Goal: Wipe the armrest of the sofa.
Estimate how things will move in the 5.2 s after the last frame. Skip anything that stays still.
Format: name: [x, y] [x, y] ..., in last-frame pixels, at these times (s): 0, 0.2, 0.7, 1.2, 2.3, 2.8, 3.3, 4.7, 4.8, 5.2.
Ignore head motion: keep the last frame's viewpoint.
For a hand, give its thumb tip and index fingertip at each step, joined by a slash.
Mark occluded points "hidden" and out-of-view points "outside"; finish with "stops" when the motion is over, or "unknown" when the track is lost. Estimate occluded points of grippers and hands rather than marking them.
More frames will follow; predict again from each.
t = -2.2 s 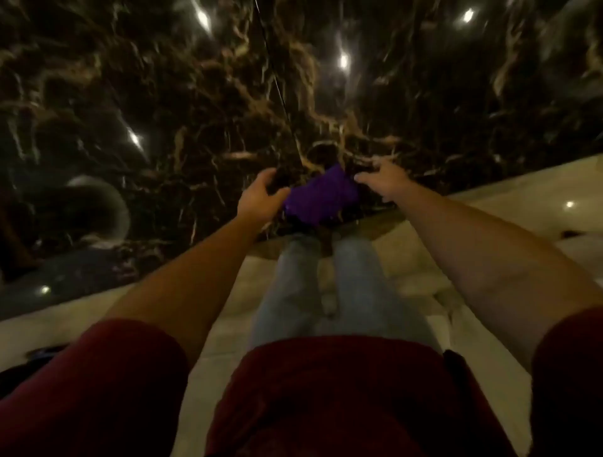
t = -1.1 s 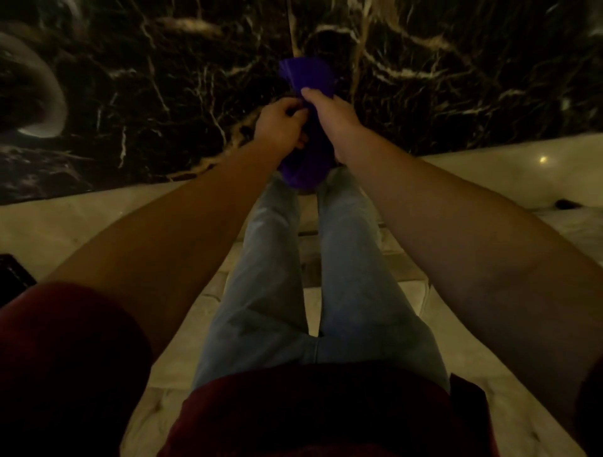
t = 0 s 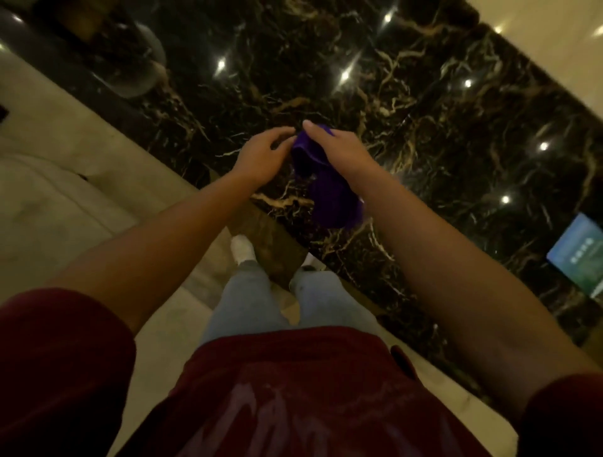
purple cloth: [326, 179] [283, 160] [74, 112] outside outside outside outside outside outside outside
left hand: [293, 139]/[294, 131] [237, 112]/[252, 126] [17, 80]/[33, 87] outside outside outside outside outside outside outside
right hand: [303, 127]/[301, 147] [249, 134]/[249, 120] [87, 116]/[62, 71] outside outside outside outside outside outside outside

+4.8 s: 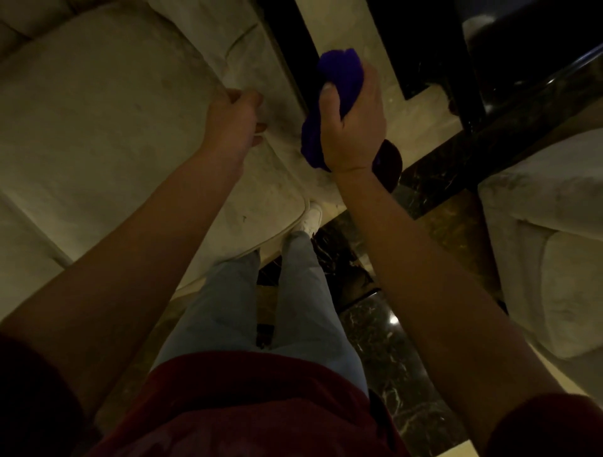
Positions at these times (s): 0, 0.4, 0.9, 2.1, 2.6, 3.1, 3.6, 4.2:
purple cloth: [334, 99] [369, 168] [356, 151] outside outside outside outside hidden
left hand: [258, 95]/[256, 96] [263, 108]/[270, 110] [265, 119]/[269, 114] outside outside outside outside outside
right hand: [336, 78]/[354, 61] [360, 179]/[379, 145] [334, 142]/[359, 113] outside outside outside unknown

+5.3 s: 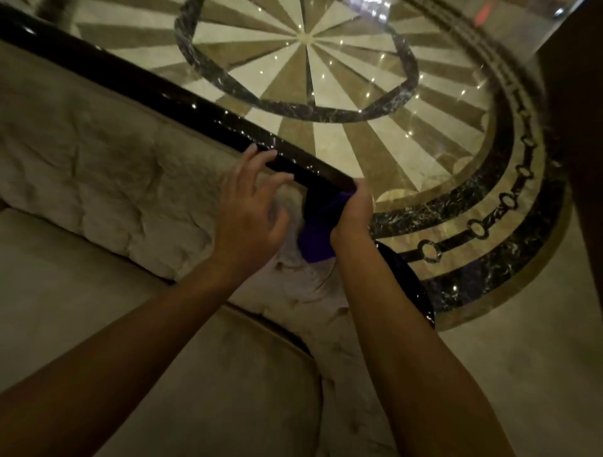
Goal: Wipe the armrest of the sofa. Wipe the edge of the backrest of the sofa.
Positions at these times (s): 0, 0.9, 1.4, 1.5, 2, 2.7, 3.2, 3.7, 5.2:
purple cloth: [322, 226] [345, 244] [408, 322] [406, 367] outside outside hidden hidden hidden
left hand: [281, 206]/[285, 180] [298, 181]/[296, 146] [303, 251]/[295, 206] [315, 250]/[301, 206] [337, 418]/[331, 379] outside unknown
right hand: [349, 181]/[333, 180] [335, 218]/[345, 220] [401, 308]/[444, 299] [403, 358]/[443, 353] outside outside unknown

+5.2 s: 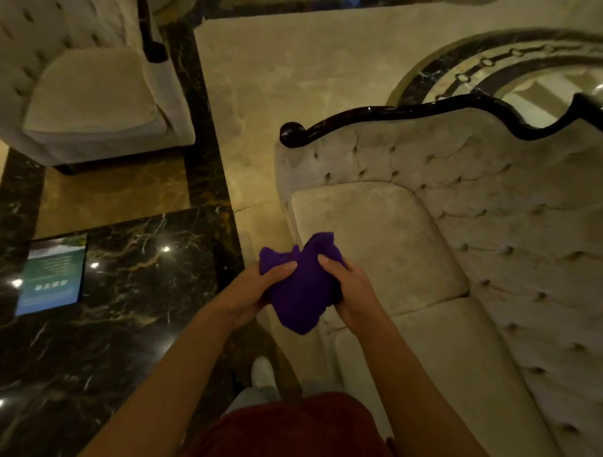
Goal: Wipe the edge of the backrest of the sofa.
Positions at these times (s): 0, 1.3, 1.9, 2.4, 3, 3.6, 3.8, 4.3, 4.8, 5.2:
purple cloth: [301, 283] [300, 109] [280, 125] [295, 122] [328, 112] [298, 124] [318, 121] [379, 109] [371, 106] [415, 102]
left hand: [299, 270]/[299, 259] [264, 112]/[267, 125] [271, 136]/[281, 144] [278, 139]/[281, 149] [288, 126]/[289, 130] [281, 119]/[289, 127] [287, 124]/[286, 134] [323, 118]/[323, 129] [350, 110]/[348, 119] [362, 106]/[357, 115]
right hand: [314, 261]/[310, 254] [300, 106]/[306, 101] [276, 126]/[278, 121] [297, 124]/[298, 118] [329, 113]/[332, 110] [294, 124]/[296, 124] [318, 119]/[321, 120] [377, 102]/[381, 107] [370, 102]/[372, 110] [404, 98]/[407, 107]

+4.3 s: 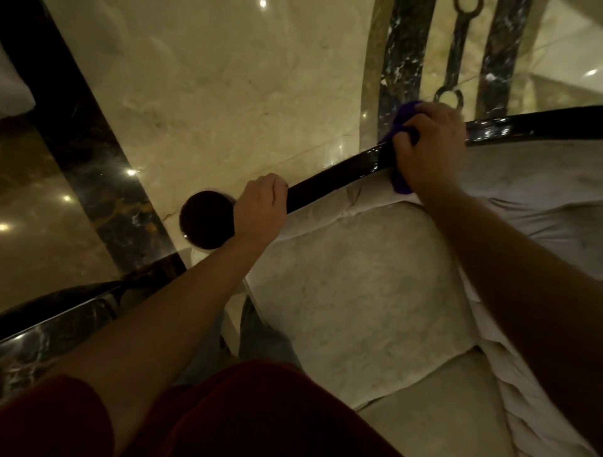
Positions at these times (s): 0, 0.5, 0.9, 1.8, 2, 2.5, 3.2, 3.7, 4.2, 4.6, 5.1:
purple cloth: [407, 143] [389, 134] [494, 111] [445, 129] [453, 122] [524, 120] outside outside outside outside outside
left hand: [274, 182]/[276, 193] [336, 146]/[331, 160] [366, 133]/[353, 151] [376, 127]/[356, 147] [375, 129]/[358, 151] [439, 113]/[421, 118] [448, 104]/[425, 122] [451, 104]/[425, 121] [453, 102]/[425, 120] stops
right hand: [405, 130]/[410, 129] [387, 127]/[388, 139] [471, 99]/[469, 116] [416, 112]/[414, 126] [442, 113]/[438, 124] [496, 106]/[497, 115] outside outside outside outside outside

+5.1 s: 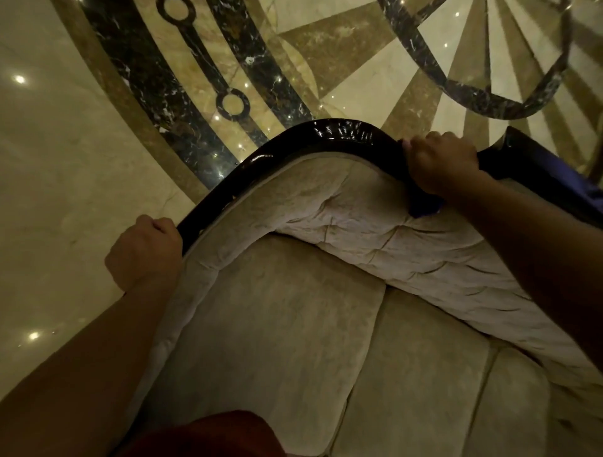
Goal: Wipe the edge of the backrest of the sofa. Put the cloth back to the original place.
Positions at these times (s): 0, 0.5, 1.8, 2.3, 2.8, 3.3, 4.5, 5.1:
purple cloth: [424, 188] [436, 176] outside outside outside outside outside outside
left hand: [149, 220]/[145, 235] [151, 220]/[145, 232] outside outside outside outside outside outside
right hand: [409, 147]/[418, 153] [442, 188]/[426, 159] outside outside outside outside outside outside

